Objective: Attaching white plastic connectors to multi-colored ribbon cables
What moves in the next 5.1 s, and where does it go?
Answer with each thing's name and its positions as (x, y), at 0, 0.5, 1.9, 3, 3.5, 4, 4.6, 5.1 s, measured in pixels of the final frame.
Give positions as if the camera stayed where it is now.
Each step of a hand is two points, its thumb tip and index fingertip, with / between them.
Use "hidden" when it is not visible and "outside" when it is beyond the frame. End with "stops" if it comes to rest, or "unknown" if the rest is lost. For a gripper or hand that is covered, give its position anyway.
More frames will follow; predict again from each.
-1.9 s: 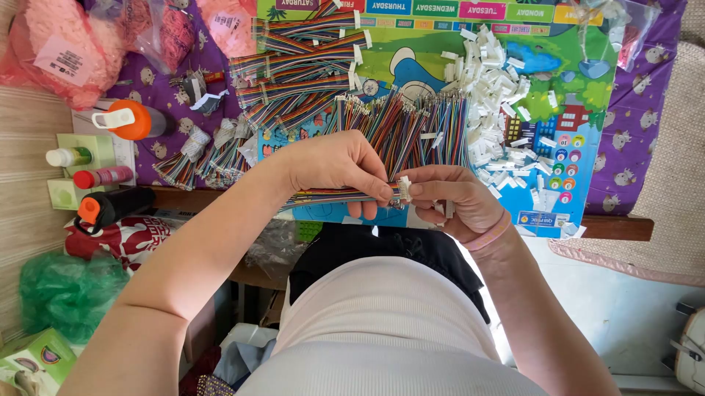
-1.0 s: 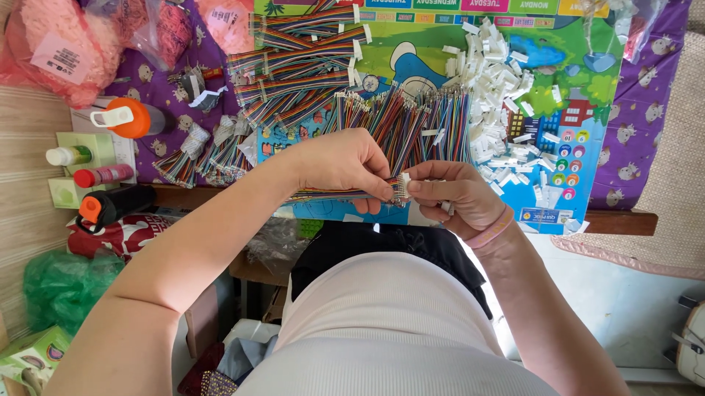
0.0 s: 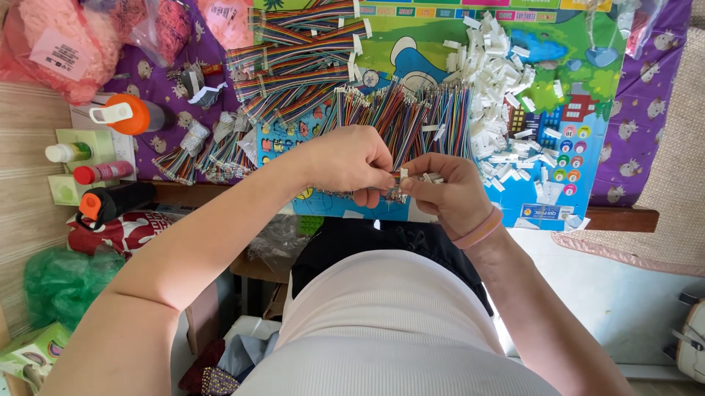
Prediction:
multi-colored ribbon cable: (344, 187) (347, 181) (350, 191) (292, 100) stops
multi-colored ribbon cable: hidden hidden hidden hidden (382, 135) (370, 142) (369, 197) (360, 207)
white plastic connector: (403, 175) (404, 168) (402, 181) (335, 80) stops
handful of white connectors: (432, 178) (432, 175) (432, 181) (440, 180) (411, 198) (417, 191) (425, 181) (425, 180)
left hand: (389, 184)/(387, 199) (392, 178)/(384, 196) (381, 170)/(387, 181) (351, 146)/(334, 152) (373, 134)/(386, 140) (369, 103)/(382, 102) (416, 160)/(412, 170) (409, 174)/(409, 179)
right hand: (401, 183)/(403, 179) (401, 176)/(400, 169) (401, 191)/(402, 182) (425, 144)/(413, 153) (389, 177)/(383, 184) (386, 193)/(388, 201) (414, 138)/(409, 148) (412, 150)/(408, 157)

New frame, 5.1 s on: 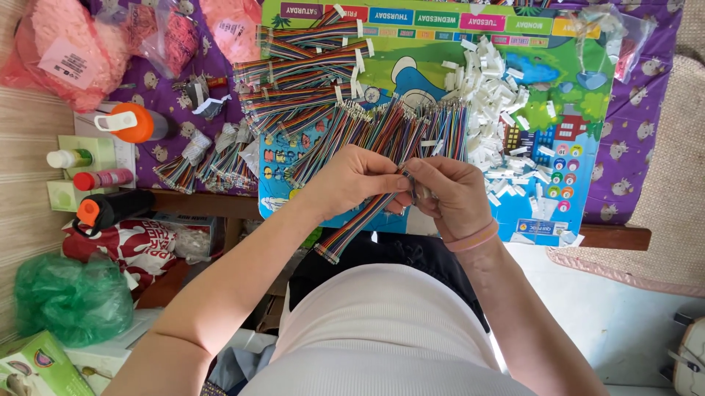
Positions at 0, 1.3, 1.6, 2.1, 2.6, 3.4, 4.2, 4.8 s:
multi-colored ribbon cable: (361, 217) (356, 215) (355, 223) (345, 219) (343, 221) (342, 223) (341, 233) (345, 228)
white plastic connector: hidden hidden (409, 197) (405, 207) (401, 210) (398, 214) (400, 223) (402, 220)
handful of white connectors: (424, 192) (436, 199) (433, 202) (440, 211) (437, 211) (432, 204) stops
left hand: (410, 186)/(410, 190) (402, 196)/(402, 205) (406, 212)/(408, 219) (395, 213)/(394, 220) (390, 216)/(392, 223) (384, 220)/(386, 227) stops
right hand: (413, 163)/(408, 170) (412, 183)/(408, 180) (409, 194)/(399, 180) (411, 206)/(405, 197) (408, 210)/(402, 200) (403, 214)/(400, 206) (403, 219)/(401, 212) (401, 217)/(399, 212)

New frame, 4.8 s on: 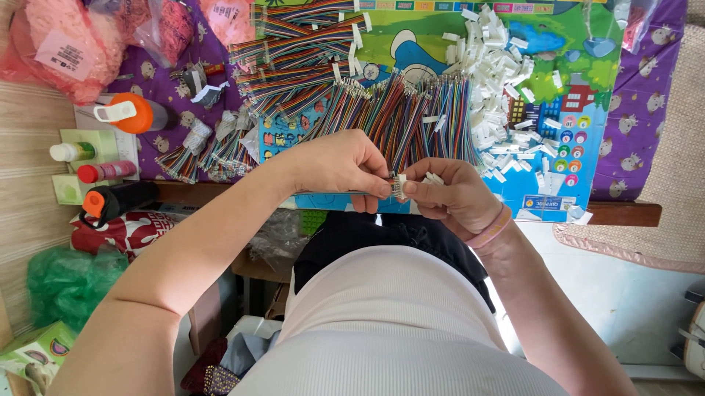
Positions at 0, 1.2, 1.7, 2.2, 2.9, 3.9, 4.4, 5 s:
multi-colored ribbon cable: (342, 191) (358, 174) (373, 154) (272, 42) stops
multi-colored ribbon cable: hidden hidden hidden hidden (420, 145) (391, 128) (381, 179) (379, 176)
white plastic connector: (401, 186) (411, 156) (411, 139) outside stops
handful of white connectors: (433, 179) (439, 160) (439, 146) (464, 154) (440, 195) (444, 173) (446, 159) (440, 161)
left hand: (387, 194)/(391, 202) (399, 162)/(396, 187) (407, 154)/(392, 174) (343, 109)/(335, 108) (413, 142)/(409, 152) (387, 62)/(398, 65) (430, 141)/(429, 144) (423, 135)/(423, 143)
right hand: (402, 189)/(400, 185) (409, 165)/(410, 162) (410, 147)/(407, 145) (455, 126)/(440, 121) (413, 168)/(401, 173) (411, 183)/(408, 192) (435, 118)/(425, 131) (435, 127)/(423, 134)

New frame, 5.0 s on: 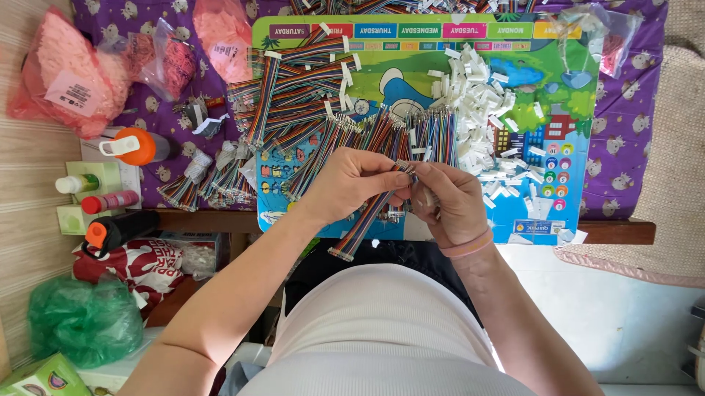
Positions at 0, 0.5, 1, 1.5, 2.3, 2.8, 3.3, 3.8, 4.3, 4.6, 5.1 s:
multi-colored ribbon cable: (368, 215) (364, 212) (359, 217) (360, 217) (355, 215) (352, 216) (350, 219) (349, 215) (339, 209) stops
white plastic connector: hidden hidden hidden hidden hidden (413, 188) (401, 199) (404, 204) (401, 198) stops
handful of white connectors: (426, 198) (420, 201) (423, 198) (420, 201) (428, 203) (423, 196) (424, 204) (425, 215) stops
left hand: (407, 178)/(408, 185) (404, 178)/(406, 184) (404, 181)/(404, 188) (405, 182)/(406, 190) (396, 196)/(400, 205) (394, 200)/(398, 208) (395, 205)/(397, 212) (398, 214)/(400, 218) (387, 205)/(386, 210) stops
right hand: (421, 166)/(410, 172) (413, 170)/(405, 165) (416, 166)/(403, 162) (411, 164)/(404, 178) (416, 189)/(409, 173) (423, 184)/(404, 172) (409, 197)/(403, 184) (407, 206)/(398, 197) stops

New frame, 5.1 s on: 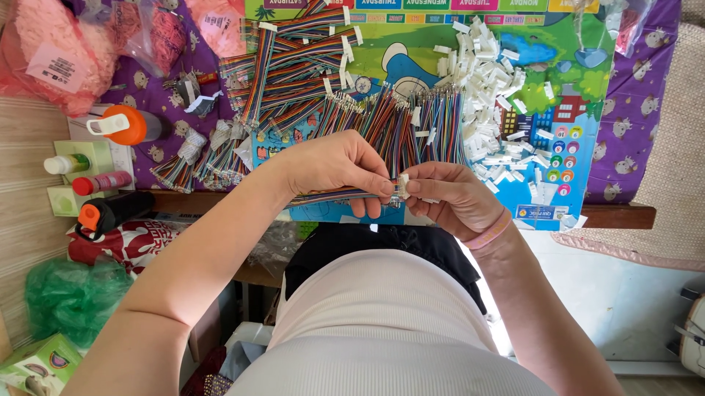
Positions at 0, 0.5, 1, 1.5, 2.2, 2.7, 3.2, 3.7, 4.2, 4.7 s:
multi-colored ribbon cable: (339, 196) (338, 195) (338, 197) (337, 197) (339, 205) (338, 214) (341, 213) (344, 217) (347, 216) (349, 215)
white plastic connector: (403, 186) (404, 186) (404, 189) (403, 189) (400, 194) (402, 202) (402, 202) (405, 205) (405, 199) (400, 203)
handful of white connectors: (430, 200) (429, 201) (428, 204) (428, 204) (426, 208) (427, 215) (434, 196) (434, 197) (435, 195) (432, 202)
left hand: (391, 193)/(390, 199) (389, 192)/(390, 199) (390, 196)/(391, 202) (389, 196)/(389, 202) (388, 203)/(389, 206) (391, 212)/(391, 216) (391, 209)/(390, 214) (393, 214)/(393, 217) (391, 207)/(391, 219) (385, 210)/(385, 226)
right hand: (413, 187)/(406, 180) (412, 188)/(405, 179) (411, 190)/(402, 183) (410, 191)/(402, 183) (405, 195)/(400, 188) (406, 203)/(402, 195) (409, 205)/(405, 197) (408, 207)/(406, 200) (405, 200)/(405, 194) (399, 207)/(401, 200)

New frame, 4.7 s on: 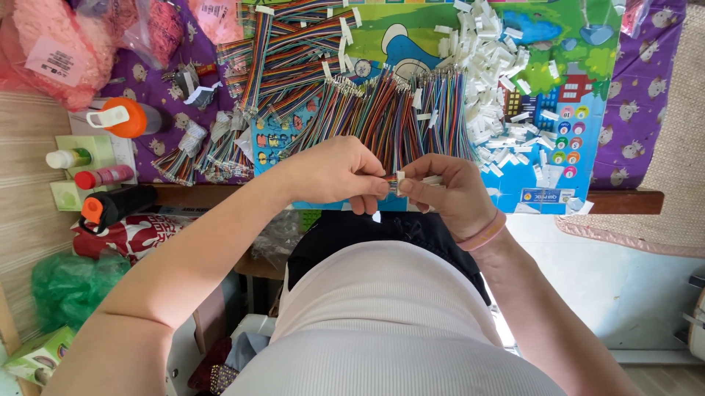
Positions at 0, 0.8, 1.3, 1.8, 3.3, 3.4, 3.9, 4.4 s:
multi-colored ribbon cable: (347, 189) (340, 193) (273, 90) stops
multi-colored ribbon cable: hidden hidden hidden (386, 118) (367, 204) stops
white plastic connector: (400, 180) (394, 177) (299, 53) stops
handful of white connectors: (433, 180) (436, 174) (437, 171) (402, 186) (423, 176) stops
left hand: (384, 188)/(385, 204) (382, 187)/(379, 205) (359, 149)/(347, 148) (371, 160)/(367, 166) (405, 173)/(408, 179) (407, 174)/(409, 180) (403, 177)/(404, 184) (400, 173)/(401, 178)
right hand: (399, 186)/(402, 180) (392, 183)/(395, 178) (428, 140)/(418, 150) (384, 162)/(378, 166) (408, 144)/(403, 152) (409, 145)/(404, 151) (408, 148)/(405, 159) (412, 143)/(406, 160)

